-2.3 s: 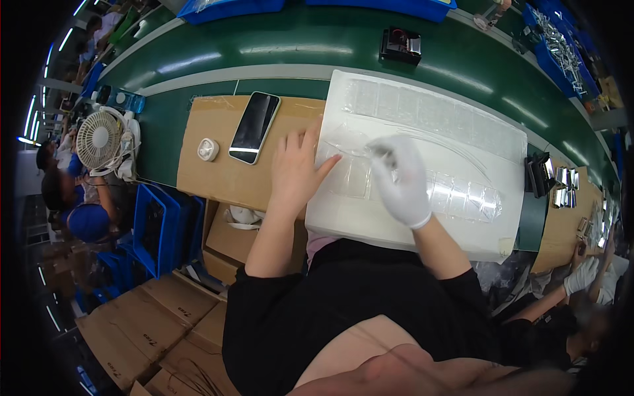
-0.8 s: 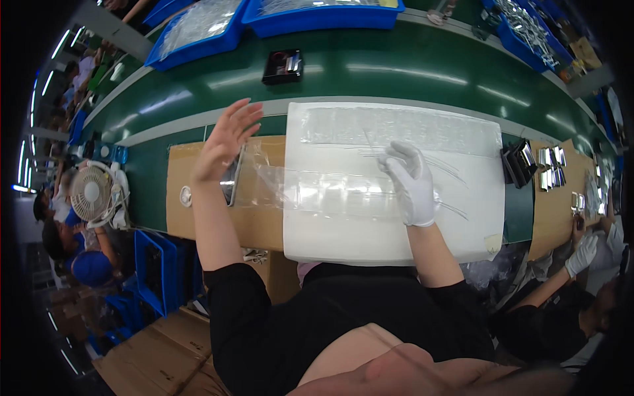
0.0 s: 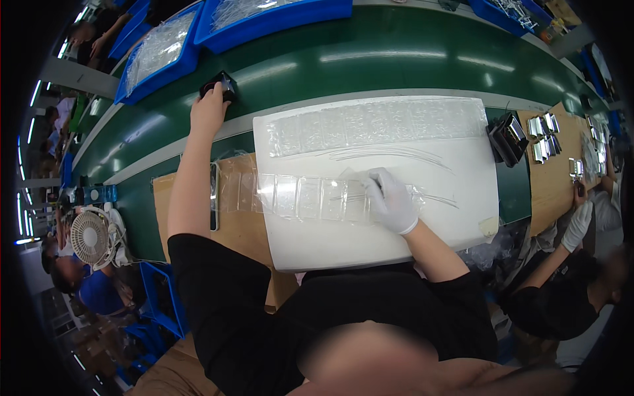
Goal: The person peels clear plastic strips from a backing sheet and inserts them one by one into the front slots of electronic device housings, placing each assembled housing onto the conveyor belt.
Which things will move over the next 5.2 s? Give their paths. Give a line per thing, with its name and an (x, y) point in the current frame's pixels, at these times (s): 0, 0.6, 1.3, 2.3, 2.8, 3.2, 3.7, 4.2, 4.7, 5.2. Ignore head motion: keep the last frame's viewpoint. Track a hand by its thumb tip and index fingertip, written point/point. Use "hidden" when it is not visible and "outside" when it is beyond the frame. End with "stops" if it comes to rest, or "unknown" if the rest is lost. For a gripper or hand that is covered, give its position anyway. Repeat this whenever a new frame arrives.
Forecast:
black device housing: (220, 87) (321, 211) (325, 242) (326, 255) (353, 262) (373, 250) (345, 238) (242, 156) stops
clear plastic backing sheet with strips: (317, 197) (317, 197) (317, 197) (317, 197) (317, 197) (317, 197) (317, 197) (364, 190) (385, 183) (382, 187)
small clear plastic strip: (357, 178) (373, 190) (337, 221) (338, 230) hidden hidden hidden hidden hidden hidden
left hand: (222, 103)/(219, 90) (316, 154)/(315, 181) (325, 184)/(327, 205) (317, 200)/(324, 212) (313, 199)/(322, 211) (322, 186)/(332, 200) (320, 171)/(328, 180) (260, 114)/(252, 99) (334, 222)/(336, 205) (356, 232)/(358, 200)
right hand: (366, 184)/(367, 182) (380, 183)/(378, 184) (348, 215)/(345, 212) (343, 210)/(341, 208) (390, 155)/(388, 147) (431, 153)/(434, 134) (349, 218)/(344, 181) (405, 207)/(402, 178) (360, 200)/(365, 194) (379, 183)/(382, 180)

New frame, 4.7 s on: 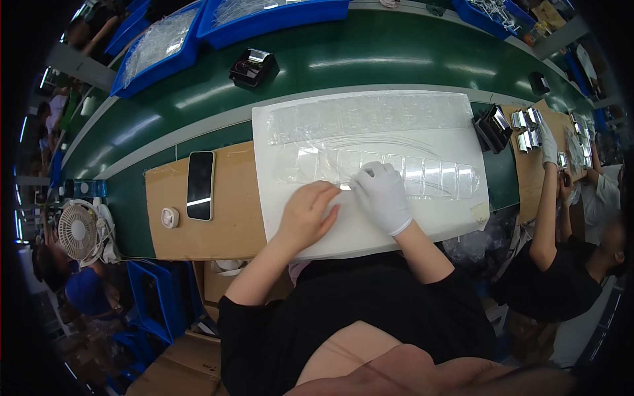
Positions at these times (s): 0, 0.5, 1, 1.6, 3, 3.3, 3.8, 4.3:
clear plastic backing sheet with strips: (381, 170) (378, 175) (374, 179) (377, 175) (364, 175) (363, 178) (358, 182) (354, 182)
left hand: (334, 206)/(336, 188) (355, 218)/(357, 185) (364, 219)/(367, 188) (380, 183)/(384, 173) (389, 187)/(392, 180) (379, 184)/(383, 175) (394, 188)/(398, 178) (394, 193)/(399, 185)
right hand: (359, 185)/(363, 180) (377, 169)/(380, 166) (386, 178)/(392, 168) (395, 205)/(400, 188) (417, 197)/(420, 176) (420, 183)/(421, 173) (417, 190)/(418, 184) (427, 187)/(428, 179)

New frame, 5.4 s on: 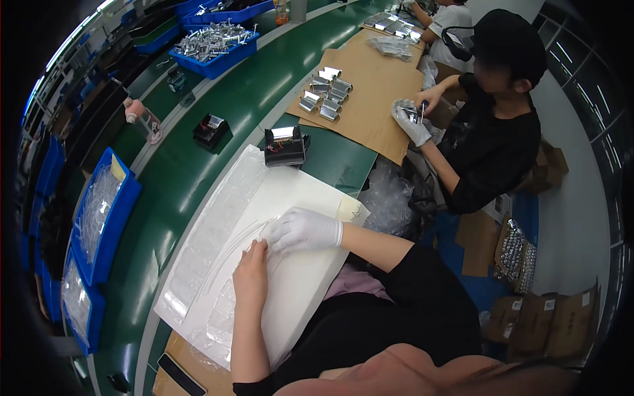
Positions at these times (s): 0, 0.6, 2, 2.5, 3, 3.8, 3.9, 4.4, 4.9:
clear plastic backing sheet with strips: (238, 287) (241, 285) (238, 308) (230, 314) (221, 306) (236, 294) (232, 294) (229, 286) (231, 295)
left hand: (269, 256)/(264, 249) (269, 257)/(265, 248) (256, 242)/(250, 244) (261, 242)/(253, 242) (219, 234)/(220, 234) (241, 223)/(241, 228) (231, 223)/(232, 227) (231, 232)/(228, 235) (230, 236)/(227, 239)
right hand: (285, 248)/(277, 244) (285, 253)/(272, 244) (276, 243)/(274, 241) (271, 244)/(272, 243) (267, 234)/(262, 238) (275, 228)/(267, 214) (273, 229)/(264, 215) (272, 221)/(269, 216) (264, 241)/(262, 246)

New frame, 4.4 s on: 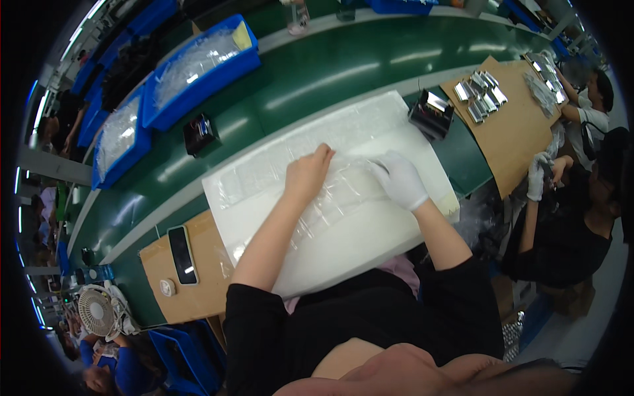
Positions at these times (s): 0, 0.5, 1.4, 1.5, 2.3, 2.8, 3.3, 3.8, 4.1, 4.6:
black device housing: (199, 134) (199, 134) (195, 137) (218, 139) (300, 218) (137, 209) stops
clear plastic backing sheet with strips: (319, 206) (312, 214) (285, 232) (285, 232) (285, 232) (285, 232) (302, 212) (293, 224) (302, 218) (299, 214)
small clear plastic strip: hidden hidden (340, 178) (332, 183) (320, 199) hidden hidden hidden hidden hidden
left hand: (332, 155)/(324, 157) (327, 159)/(321, 160) (181, 134)/(185, 137) (194, 125)/(210, 135) (300, 153)/(300, 177) (281, 179)/(267, 178) (274, 230)/(269, 229) (251, 217)/(248, 210) (313, 202)/(300, 189) (278, 221)/(270, 197)
right hand: (376, 171)/(375, 164) (366, 183)/(359, 187) (345, 168)/(344, 155) (342, 171)/(341, 154) (335, 198)/(328, 185) (364, 203)/(354, 190) (336, 227)/(327, 203) (339, 230)/(328, 205) (339, 227)/(327, 206) (347, 224)/(336, 207)

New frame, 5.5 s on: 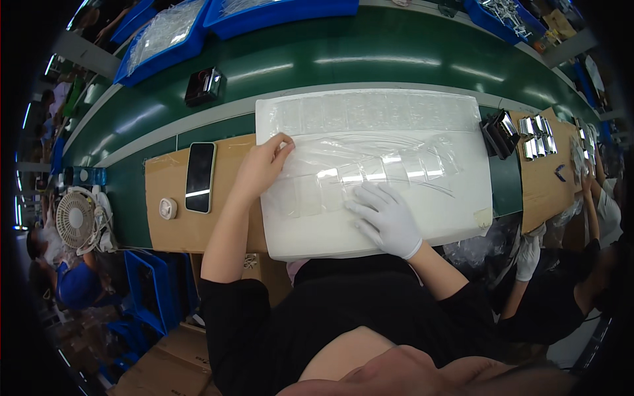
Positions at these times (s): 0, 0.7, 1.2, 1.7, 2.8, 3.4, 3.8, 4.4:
black device housing: (498, 135) (498, 135) (498, 135) (498, 135) (498, 135) (498, 135) (489, 129) (467, 114)
clear plastic backing sheet with strips: (357, 173) (360, 196) (365, 193) (351, 188) (352, 183) (367, 174) (375, 175) (375, 175)
left hand: (285, 149)/(285, 149) (279, 180)/(279, 175) (272, 198)/(275, 172) (285, 188)/(285, 174) (293, 176)/(295, 169) (294, 175)/(297, 168) (309, 139)/(308, 123) (463, 135)/(471, 125)
right hand: (362, 221)/(353, 203) (425, 170)/(419, 159) (454, 189)/(444, 175) (409, 176)/(401, 157) (429, 169)/(430, 161) (488, 164)/(483, 159) (494, 145)/(489, 144) (499, 162)/(501, 154)

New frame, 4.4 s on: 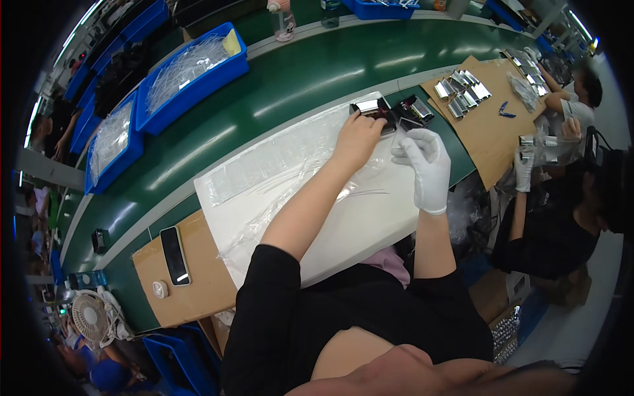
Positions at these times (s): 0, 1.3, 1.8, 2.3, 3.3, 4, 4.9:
black device housing: (372, 113) (279, 166) (295, 165) (190, 139) stops
black device housing: (414, 111) (414, 111) (414, 111) (414, 111) (414, 111) (413, 116) (317, 189)
clear plastic backing sheet with strips: (292, 203) (292, 203) (292, 203) (292, 203) (297, 217) (309, 209) (297, 217)
small clear plastic strip: (390, 148) (314, 155) (321, 164) hidden hidden hidden hidden
left hand: (378, 134)/(382, 120) (258, 139)/(297, 143) (280, 138)/(298, 147) (276, 137)/(272, 123) (309, 176)/(310, 162) (305, 172)/(308, 163) (321, 213)/(300, 153)
right hand: (411, 143)/(410, 134) (316, 166)/(319, 163) (328, 172)/(326, 169) (368, 164)/(362, 146) (345, 174)/(336, 152) (421, 123)/(417, 128) (355, 168)/(353, 165)

